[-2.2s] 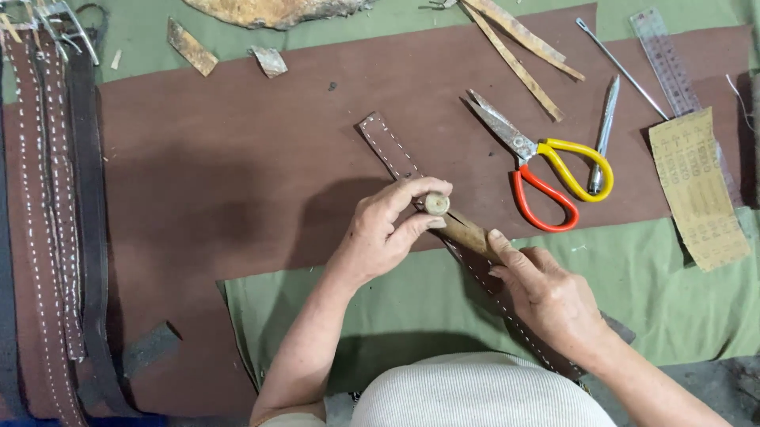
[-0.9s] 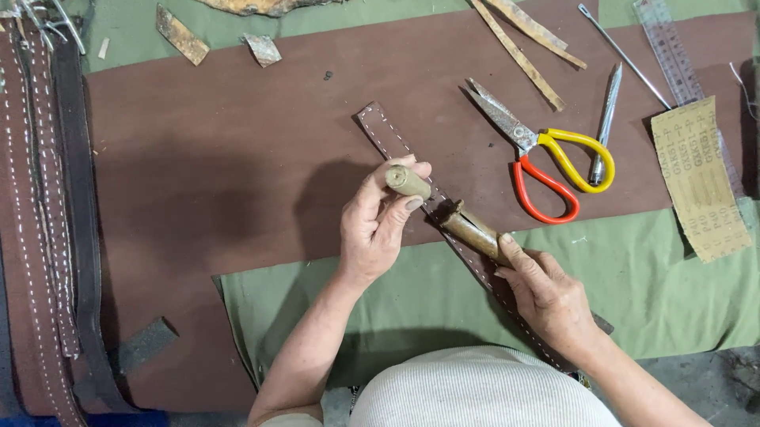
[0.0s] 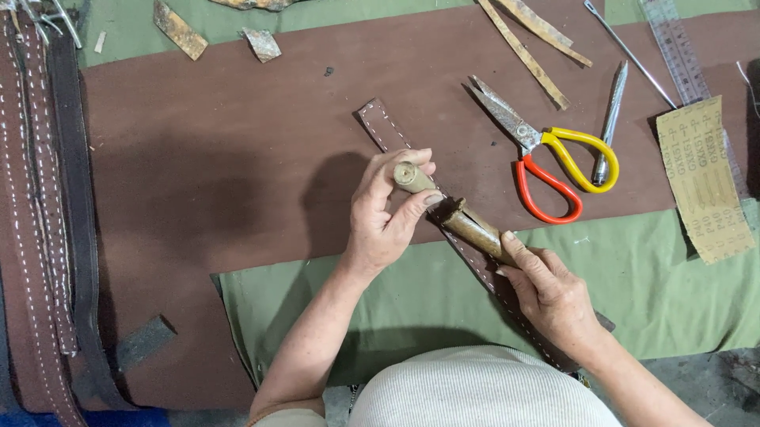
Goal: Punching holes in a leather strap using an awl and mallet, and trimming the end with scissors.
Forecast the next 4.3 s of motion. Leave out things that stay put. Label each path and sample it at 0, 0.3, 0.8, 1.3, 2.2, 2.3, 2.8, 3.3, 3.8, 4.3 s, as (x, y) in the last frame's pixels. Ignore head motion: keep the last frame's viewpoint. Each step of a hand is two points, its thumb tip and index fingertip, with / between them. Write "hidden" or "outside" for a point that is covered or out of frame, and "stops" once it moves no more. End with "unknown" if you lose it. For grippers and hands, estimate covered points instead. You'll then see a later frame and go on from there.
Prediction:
wooden-handled awl: (417, 183) (425, 183) (435, 193) (414, 174) (432, 189) (428, 187) (445, 199) (424, 203) (378, 182) (399, 189)
cracked wooden mallet: (480, 232) (479, 232) (481, 233) (533, 185) (540, 179) (529, 219) (485, 244) (474, 239) stops
left hand: (441, 193)/(426, 153) (438, 194)/(425, 143) (449, 207)/(442, 158) (420, 191)/(418, 168) (438, 204)/(440, 171) (433, 204)/(439, 165) (463, 210)/(441, 184) (434, 211)/(445, 179) (411, 189)/(379, 170) (420, 197)/(403, 156)
right hand: (508, 270)/(506, 239) (508, 269)/(506, 238) (509, 269)/(507, 238) (602, 252)/(608, 196) (575, 258)/(593, 201) (565, 282)/(576, 228) (522, 285)/(519, 247) (506, 278)/(505, 241) stops

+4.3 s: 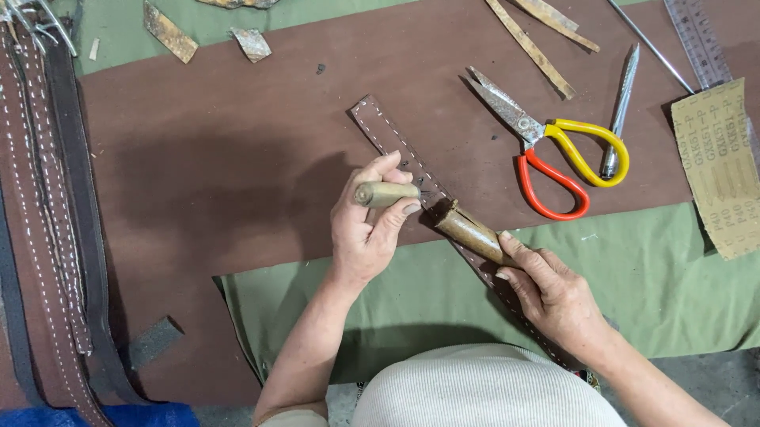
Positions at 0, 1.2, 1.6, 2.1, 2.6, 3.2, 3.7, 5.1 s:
wooden-handled awl: (389, 193) (397, 207) (398, 215) (402, 212) (406, 208) (419, 191) (400, 212) (372, 203)
cracked wooden mallet: (475, 236) (475, 235) (491, 235) (417, 231) (501, 235) (478, 240) (471, 236) (472, 233)
left hand: (412, 201)/(392, 160) (424, 207)/(407, 179) (423, 212)/(408, 195) (429, 222)/(443, 212) (434, 215)/(427, 192) (450, 206)/(424, 183) (418, 215)/(426, 180) (405, 206)/(389, 194)
right hand: (507, 277)/(506, 238) (506, 272)/(501, 241) (521, 275)/(520, 240) (494, 275)/(475, 238) (554, 297)/(564, 228) (513, 282)/(512, 241) (506, 276)/(504, 235) (504, 275)/(503, 233)

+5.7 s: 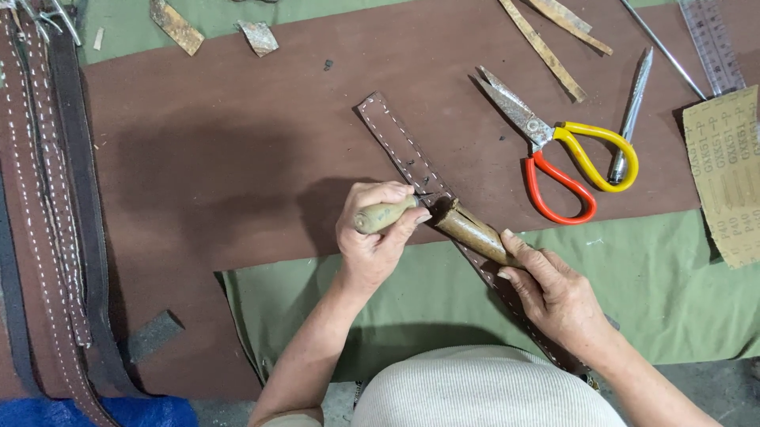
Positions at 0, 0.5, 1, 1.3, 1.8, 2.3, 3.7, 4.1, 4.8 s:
wooden-handled awl: (387, 213) (412, 214) (416, 216) (418, 217) (422, 219) (430, 208) (413, 211) (380, 198) (382, 199)
cracked wooden mallet: (477, 235) (512, 212) (408, 232) (421, 215) (509, 237) (483, 246) stops
left hand: (424, 210)/(400, 199) (446, 212)/(425, 199) (446, 216)/(434, 221) (452, 222)/(445, 193) (446, 229)/(449, 198) (443, 214)/(435, 189) (428, 219)/(430, 189) (405, 210)/(395, 197) (398, 208)/(391, 175)
right hand: (508, 277)/(508, 235) (543, 266)/(553, 218) (495, 268)/(473, 235) (497, 264)/(482, 231) (542, 295)/(547, 249) (515, 292)/(518, 253) (512, 287)/(514, 249) stops

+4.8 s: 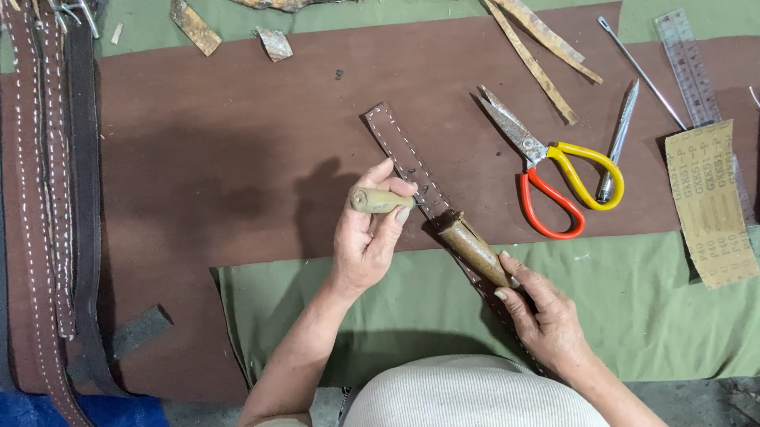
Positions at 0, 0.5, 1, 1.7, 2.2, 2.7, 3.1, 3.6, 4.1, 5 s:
wooden-handled awl: (384, 202) (389, 203) (426, 199) (416, 197) (409, 195) (413, 213) (386, 201) (357, 180) (386, 191) (395, 196)
cracked wooden mallet: (475, 251) (474, 251) (482, 252) (440, 245) (489, 255) (474, 261) stops
left hand: (399, 210)/(394, 178) (404, 210)/(406, 184) (437, 210)/(436, 196) (433, 227)/(439, 190) (437, 209)/(418, 198) (420, 224)/(432, 187) (415, 206)/(383, 184) (367, 189)/(346, 158) (394, 197)/(388, 166) (406, 201)/(397, 168)
right hand: (503, 296)/(507, 259) (503, 297)/(507, 259) (507, 297)/(514, 260) (519, 299)/(518, 252) (527, 310)/(528, 261) (506, 304)/(506, 264) stops

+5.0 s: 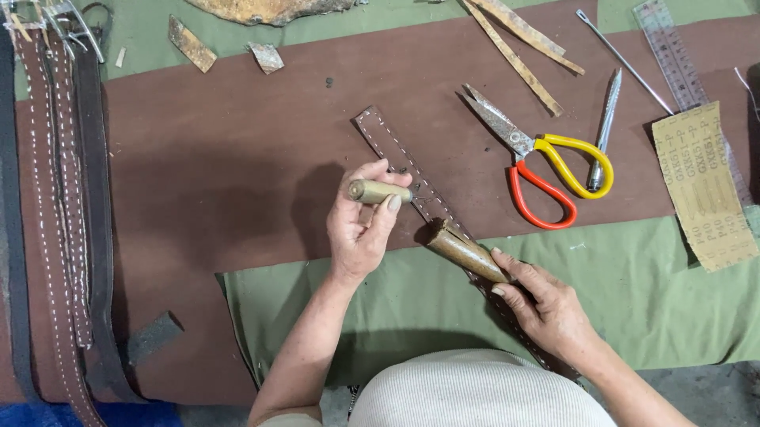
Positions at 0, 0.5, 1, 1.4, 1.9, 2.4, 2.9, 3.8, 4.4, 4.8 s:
wooden-handled awl: (382, 193) (431, 226) (436, 215) (428, 206) (417, 196) (440, 198) (424, 193) (387, 202) (377, 175) (349, 175)
cracked wooden mallet: (468, 254) (471, 255) (521, 227) (474, 213) (497, 230) (468, 248) (469, 243) stops
left hand: (394, 197)/(384, 167) (441, 224)/(442, 204) (433, 220)/(446, 194) (434, 221)/(408, 238) (427, 208)/(432, 184) (461, 211)/(440, 185) (440, 203)/(442, 172) (430, 203)/(408, 184) (389, 186)/(375, 145) (369, 179)/(340, 156)
right hand: (500, 293)/(497, 254) (500, 292)/(497, 253) (565, 290)/(583, 242) (536, 274)/(512, 257) (534, 284)/(536, 239) (502, 288)/(500, 252) (503, 286)/(501, 249) stops

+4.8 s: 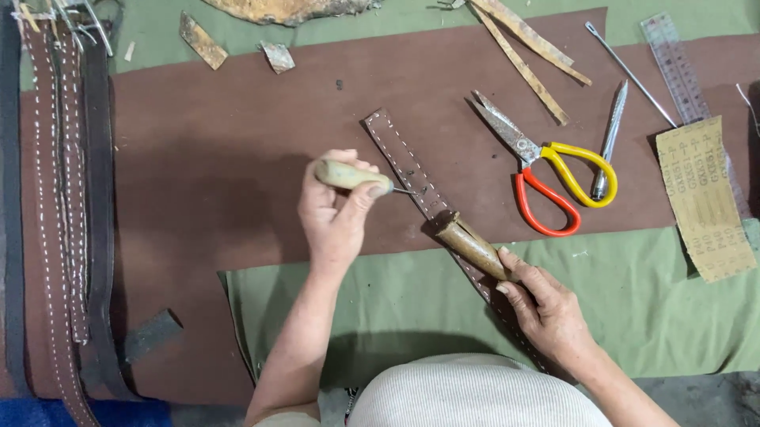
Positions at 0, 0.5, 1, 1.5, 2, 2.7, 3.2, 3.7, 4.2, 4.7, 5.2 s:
wooden-handled awl: (357, 178) (388, 186) (390, 189) (418, 211) (419, 211) (422, 210) (437, 196) (429, 195) (412, 196) (380, 183) (379, 189)
cracked wooden mallet: (473, 247) (472, 247) (471, 247) (472, 248) (522, 260) (519, 239) (471, 248) stops
left hand: (377, 182)/(349, 158) (408, 195)/(389, 165) (409, 195)/(390, 166) (443, 217)/(425, 191) (438, 213)/(440, 186) (446, 221)/(434, 196) (451, 210)/(444, 177) (458, 205)/(451, 171) (443, 210)/(414, 186) (403, 191)/(393, 189) (403, 198)/(384, 173)
right hand: (505, 290)/(505, 253) (503, 290)/(503, 253) (503, 290)/(505, 253) (504, 289)/(505, 253) (582, 297)/(584, 286) (571, 306)/(583, 246) (512, 290)/(509, 252) (506, 290)/(507, 252) stops

